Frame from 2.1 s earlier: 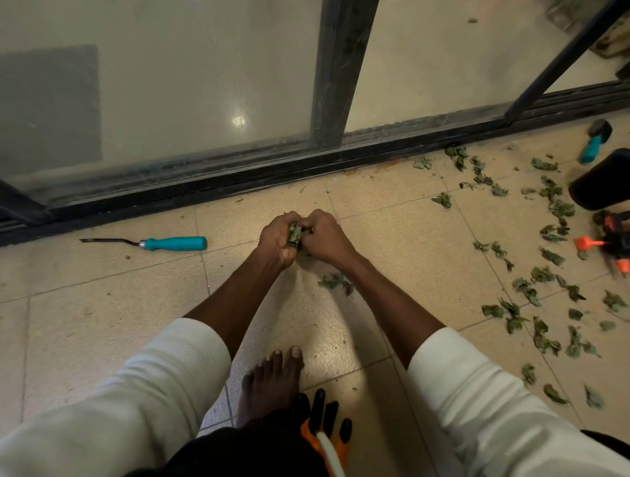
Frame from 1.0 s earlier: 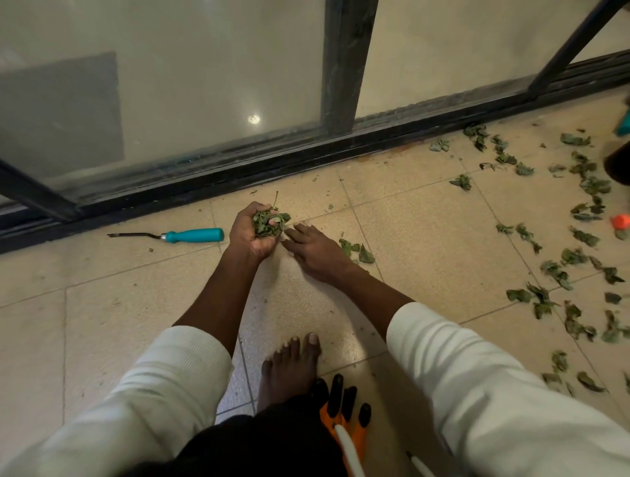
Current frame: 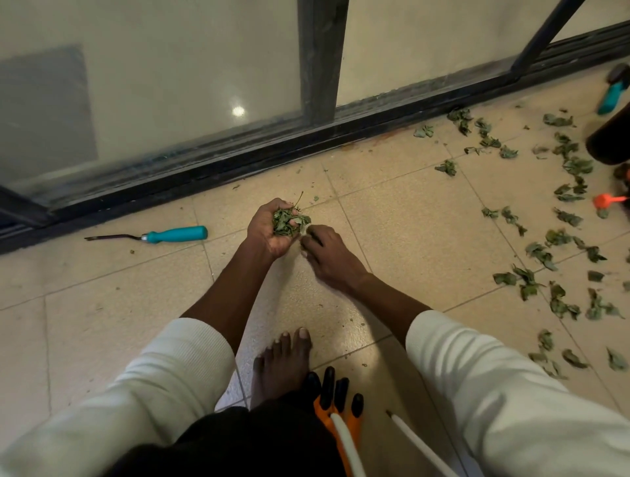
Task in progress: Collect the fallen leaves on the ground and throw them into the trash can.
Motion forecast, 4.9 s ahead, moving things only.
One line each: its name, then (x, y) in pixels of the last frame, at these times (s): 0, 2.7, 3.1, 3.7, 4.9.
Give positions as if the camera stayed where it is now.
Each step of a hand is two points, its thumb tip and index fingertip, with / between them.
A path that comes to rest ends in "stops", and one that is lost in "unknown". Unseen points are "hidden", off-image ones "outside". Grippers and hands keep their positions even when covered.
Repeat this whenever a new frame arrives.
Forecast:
handful of green leaves: (288, 221) hidden outside hidden hidden

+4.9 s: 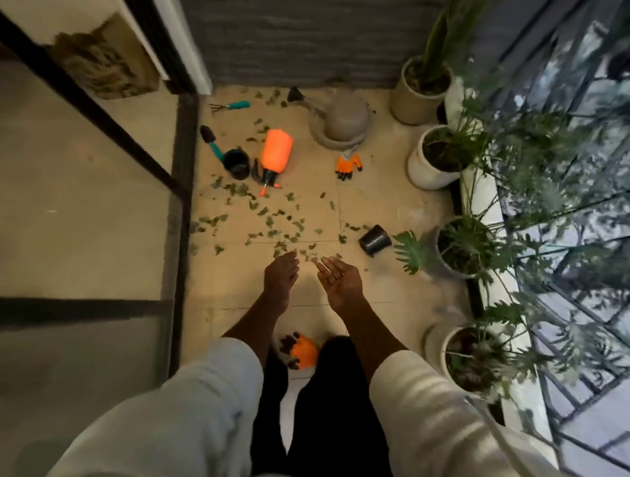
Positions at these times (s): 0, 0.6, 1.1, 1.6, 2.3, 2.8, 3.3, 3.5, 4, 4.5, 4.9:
handful of green leaves: hidden hidden hidden hidden hidden hidden hidden hidden hidden (294, 221) (304, 229)
small black plastic pot: (375, 240) (375, 240) (375, 240) (391, 245) (398, 257) (398, 247) stops
left hand: (289, 261)/(294, 257) (319, 251)/(321, 249) (327, 237)/(328, 239) (328, 220)/(328, 222) (329, 227)/(329, 230) (315, 219)/(316, 221) (290, 208)/(290, 207) (279, 205)/(277, 200) (287, 218)/(291, 210) (280, 221)/(271, 210) (302, 228)/(301, 218)
right hand: (333, 263)/(325, 259) (341, 255)/(349, 254) (326, 252)/(338, 246) (358, 223)/(373, 223) (359, 245)/(373, 244) (323, 228)/(332, 217) (310, 207)/(317, 195) (305, 203)/(312, 192) (294, 216)/(292, 206) (306, 220)/(310, 210) (309, 226)/(306, 221)

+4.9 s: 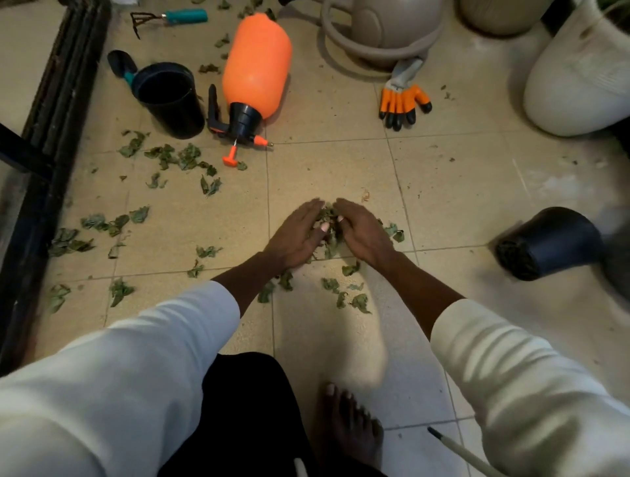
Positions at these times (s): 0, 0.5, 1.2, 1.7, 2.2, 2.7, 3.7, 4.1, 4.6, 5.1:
handful of green leaves: (329, 226) (348, 250) (334, 243) (314, 247) (307, 252) (326, 239) (298, 239) (292, 248) (254, 240) (241, 250)
left hand: (324, 225)/(319, 202) (345, 233)/(333, 217) (317, 276)/(307, 232) (302, 254)/(307, 260) (283, 240)/(293, 241) (286, 226)/(299, 248) (302, 222)/(309, 222) (293, 229)/(306, 229) (253, 223)/(254, 229) (241, 229)/(242, 238)
right hand: (341, 218)/(332, 208) (370, 253)/(364, 237) (345, 277)/(354, 223) (307, 277)/(312, 225) (314, 253)/(311, 252) (333, 230)/(328, 225) (312, 238)/(299, 233) (297, 246)/(284, 240) (288, 239)/(301, 216) (262, 303)/(252, 292)

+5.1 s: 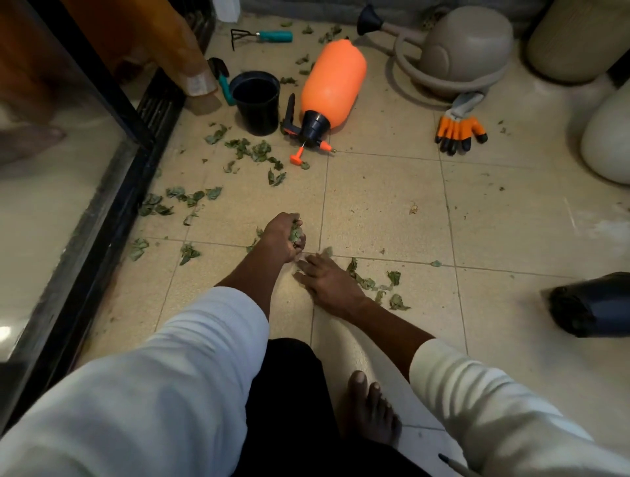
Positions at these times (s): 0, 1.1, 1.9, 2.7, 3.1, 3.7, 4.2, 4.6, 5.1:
handful of green leaves: (296, 236) (346, 252) (380, 231) (388, 245) (371, 250) (363, 256) (374, 252) (361, 239) (345, 248)
left hand: (299, 218)/(299, 225) (368, 228)/(356, 244) (385, 230)/(396, 232) (396, 238)/(391, 240) (380, 244)/(375, 247) (374, 249)/(368, 253) (380, 225)/(386, 247) (362, 233)/(369, 241) (352, 232)/(353, 236)
right hand: (307, 285)/(298, 275) (366, 264)/(366, 260) (383, 229)/(374, 229) (437, 232)/(438, 232) (378, 291)/(403, 259) (374, 305)/(370, 294) (389, 250)/(381, 237) (363, 242)/(357, 231) (353, 240)/(342, 240)

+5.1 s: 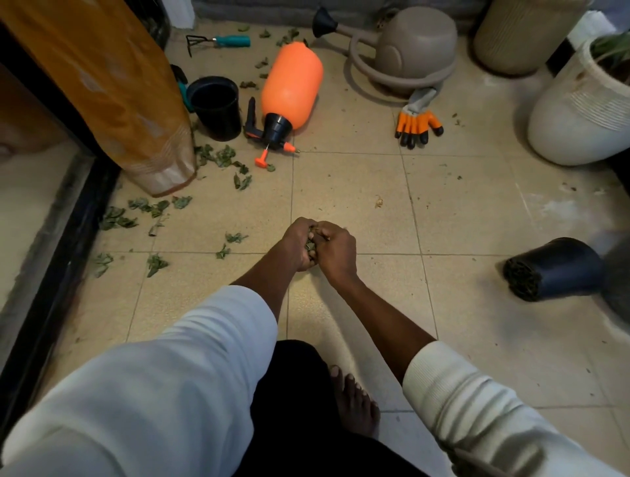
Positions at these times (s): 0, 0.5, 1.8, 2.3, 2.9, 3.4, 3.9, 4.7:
handful of green leaves: (312, 245) (313, 243) (327, 243) (265, 238) (215, 249) (183, 249) (181, 255) (204, 213)
left hand: (318, 229)/(320, 233) (317, 231)/(318, 233) (337, 234)/(332, 237) (272, 219)/(273, 227) (226, 241)/(225, 244) (192, 234)/(187, 240) (183, 219)/(186, 245) (207, 194)/(202, 199)
right hand: (319, 237)/(308, 237) (318, 235)/(312, 231) (349, 265)/(348, 262) (274, 229)/(269, 222) (226, 242)/(223, 237) (208, 263)/(223, 234) (216, 232)/(207, 227) (251, 173)/(279, 166)

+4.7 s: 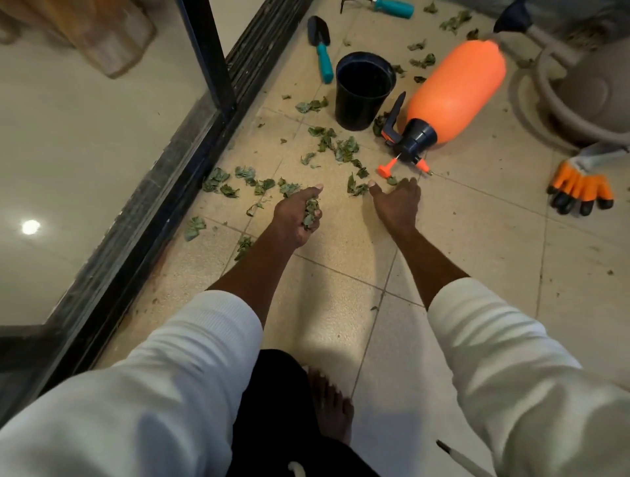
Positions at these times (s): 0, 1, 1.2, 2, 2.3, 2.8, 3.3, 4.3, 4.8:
handful of green leaves: (311, 213) (271, 189) (269, 183) (254, 198) (238, 213) (217, 210) (182, 206) (211, 215) (219, 217)
clump of green leaves: (341, 148) (302, 155) (302, 153) (292, 169) (282, 181) (235, 186) (217, 191) (251, 200) (257, 216)
left hand: (322, 194)/(315, 198) (275, 163)/(273, 170) (274, 157)/(271, 162) (256, 171)/(255, 179) (238, 184)/(239, 188) (214, 182)/(215, 192) (187, 184)/(178, 194) (210, 192)/(206, 206) (222, 190)/(218, 207)
right hand: (373, 184)/(402, 183) (308, 142)/(321, 130) (297, 147)/(316, 134) (278, 169)/(287, 148) (267, 203)/(282, 154) (221, 209)/(224, 169) (209, 204)/(217, 183) (247, 217)/(246, 201) (246, 217)/(258, 216)

